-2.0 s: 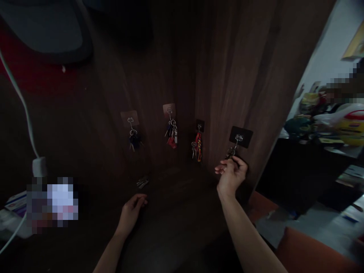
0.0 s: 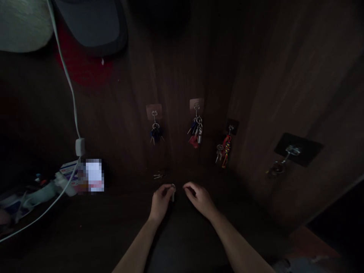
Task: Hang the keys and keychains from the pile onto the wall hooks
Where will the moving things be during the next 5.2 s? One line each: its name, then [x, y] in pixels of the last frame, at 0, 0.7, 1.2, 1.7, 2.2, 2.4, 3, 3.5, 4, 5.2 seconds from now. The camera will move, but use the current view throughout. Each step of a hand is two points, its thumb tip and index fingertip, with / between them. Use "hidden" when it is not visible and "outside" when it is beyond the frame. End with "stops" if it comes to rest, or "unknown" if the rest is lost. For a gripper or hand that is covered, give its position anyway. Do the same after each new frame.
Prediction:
small silver keys on a ring: [173, 192] [182, 193] [191, 185] [225, 173] [272, 168] [272, 172] stops
dark keys on a ring: hidden hidden hidden hidden hidden hidden hidden hidden [161, 180] [179, 192]
left hand: [173, 187]/[175, 188] [179, 195]/[180, 190] [177, 193]/[179, 191] [178, 194]/[179, 193] [179, 196]/[180, 195] [179, 196]/[180, 195] [179, 194]/[180, 193] [176, 191]/[178, 191] [164, 192]/[165, 180] [174, 195]/[177, 190]
right hand: [186, 190]/[182, 190] [184, 188]/[185, 191] [194, 180]/[195, 185] [230, 169]/[229, 172] [281, 164]/[278, 168] [281, 168]/[275, 171] [214, 172]/[212, 172] [197, 182]/[195, 184] [195, 184]/[193, 186] [182, 194]/[178, 191]

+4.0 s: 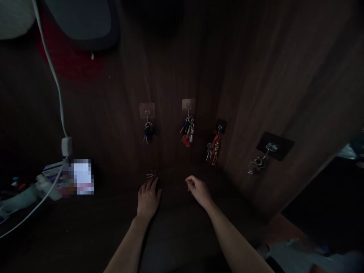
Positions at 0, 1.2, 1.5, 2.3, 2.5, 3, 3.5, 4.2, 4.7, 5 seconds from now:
dark keys on a ring: [154, 179] [171, 189] [173, 189] [219, 169] [243, 160] [252, 163] stops
bunch of long shiny silver keys: [150, 175] [150, 175] [150, 175] [150, 175] [150, 175] [150, 175] [150, 175] [150, 175] [149, 177] [164, 185]
left hand: [157, 190]/[158, 179] [167, 193]/[170, 187] [168, 191]/[170, 185] [172, 192]/[173, 196] [172, 193]/[174, 197] [172, 193]/[174, 197] [172, 193]/[174, 197] [161, 190]/[163, 183] [162, 189]/[158, 177] [163, 189]/[167, 187]
right hand: [187, 181]/[185, 183] [175, 191]/[170, 189] [176, 190]/[173, 191] [223, 166]/[220, 168] [251, 160]/[245, 161] [261, 161]/[258, 169] [226, 170]/[225, 175] [190, 183]/[190, 188] [188, 185]/[189, 191] [188, 185]/[189, 191]

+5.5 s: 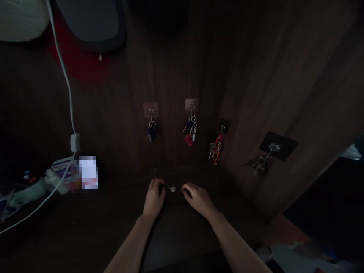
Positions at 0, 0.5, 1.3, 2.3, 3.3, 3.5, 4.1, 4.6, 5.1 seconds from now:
bunch of long shiny silver keys: [171, 189] [173, 190] [177, 191] [179, 191] [192, 181] [200, 177] [252, 166] stops
left hand: [162, 188]/[166, 184] [169, 193]/[172, 192] [172, 190]/[174, 189] [177, 188]/[181, 198] [173, 185]/[178, 189] [175, 187]/[178, 190] stops
right hand: [185, 191]/[181, 192] [184, 191]/[180, 193] [180, 189]/[179, 193] [182, 183]/[183, 188] [194, 177]/[193, 181] [205, 173]/[204, 176] [266, 160]/[263, 164] [264, 166]/[261, 171] [216, 178]/[215, 184]

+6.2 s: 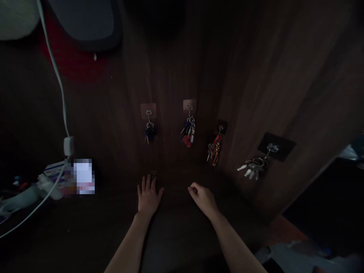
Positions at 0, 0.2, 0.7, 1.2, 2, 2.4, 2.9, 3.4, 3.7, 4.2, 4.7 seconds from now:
small bunch of dark metal keys: [153, 174] [153, 174] [152, 174] [158, 175] [166, 187] [172, 196] [176, 196] [177, 195] [177, 196] [195, 184] [261, 167]
left hand: [161, 188]/[155, 178] [163, 189]/[157, 179] [159, 186]/[158, 176] [158, 181]/[162, 181] [170, 197]/[172, 197] [168, 196]/[170, 194] [172, 197]/[176, 192] [173, 196]/[177, 201] [173, 195]/[177, 198] [172, 195]/[176, 196] [176, 200]/[179, 201]
right hand: [190, 187]/[190, 193] [189, 188]/[189, 194] [189, 188]/[190, 194] [190, 188]/[190, 194] [182, 194]/[180, 197] [175, 199]/[173, 199] [180, 190]/[179, 195] [181, 187]/[181, 193] [182, 188]/[182, 193] [198, 180]/[198, 185] [265, 164]/[261, 168]

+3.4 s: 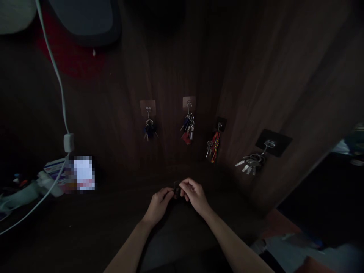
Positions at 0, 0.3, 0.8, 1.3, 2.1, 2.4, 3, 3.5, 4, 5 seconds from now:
small bunch of dark metal keys: [177, 190] [177, 191] [194, 180] [259, 162] [256, 160] [252, 159] [255, 161] [255, 161] [255, 161] hidden
left hand: [173, 191]/[177, 197] [173, 191]/[177, 194] [172, 191]/[176, 192] [176, 196]/[179, 197] [176, 197]/[179, 198] [176, 197]/[179, 198] [175, 196]/[178, 198] [175, 196]/[179, 198] [173, 190]/[175, 198] [150, 217]/[156, 218]
right hand: [181, 183]/[181, 188] [181, 183]/[182, 189] [197, 176]/[197, 181] [263, 159]/[259, 163] [261, 159]/[262, 158] [256, 158]/[258, 153] [257, 164]/[263, 157] [197, 177]/[192, 176] [184, 190]/[179, 191] [184, 191]/[179, 193]

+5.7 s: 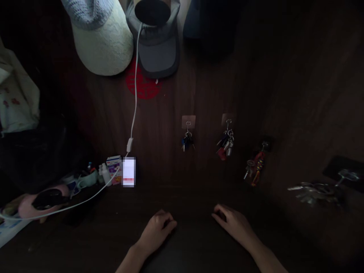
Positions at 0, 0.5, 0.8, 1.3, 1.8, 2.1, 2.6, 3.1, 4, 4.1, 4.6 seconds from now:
bunch of blue-headed keys: [188, 142] [188, 142] [188, 142] [188, 142] [188, 142] [188, 142] [190, 138] [192, 137] [191, 165] [191, 168] [190, 188]
left hand: [174, 222]/[174, 230] [180, 232]/[176, 239] [176, 236]/[184, 214] [149, 202]/[151, 173] [159, 193]/[161, 170] [182, 157]/[178, 151] [198, 138]/[192, 135] [198, 135]/[196, 136] [184, 193]/[181, 183] [185, 194]/[181, 182] [221, 136]/[229, 132]
right hand: [214, 214]/[215, 216] [198, 229]/[203, 235] [206, 219]/[201, 200] [220, 198]/[217, 174] [216, 194]/[209, 173] [203, 170]/[199, 167] [205, 140]/[202, 134] [197, 130]/[186, 127] [232, 139]/[244, 134] [224, 140]/[237, 136] [229, 136]/[230, 135]

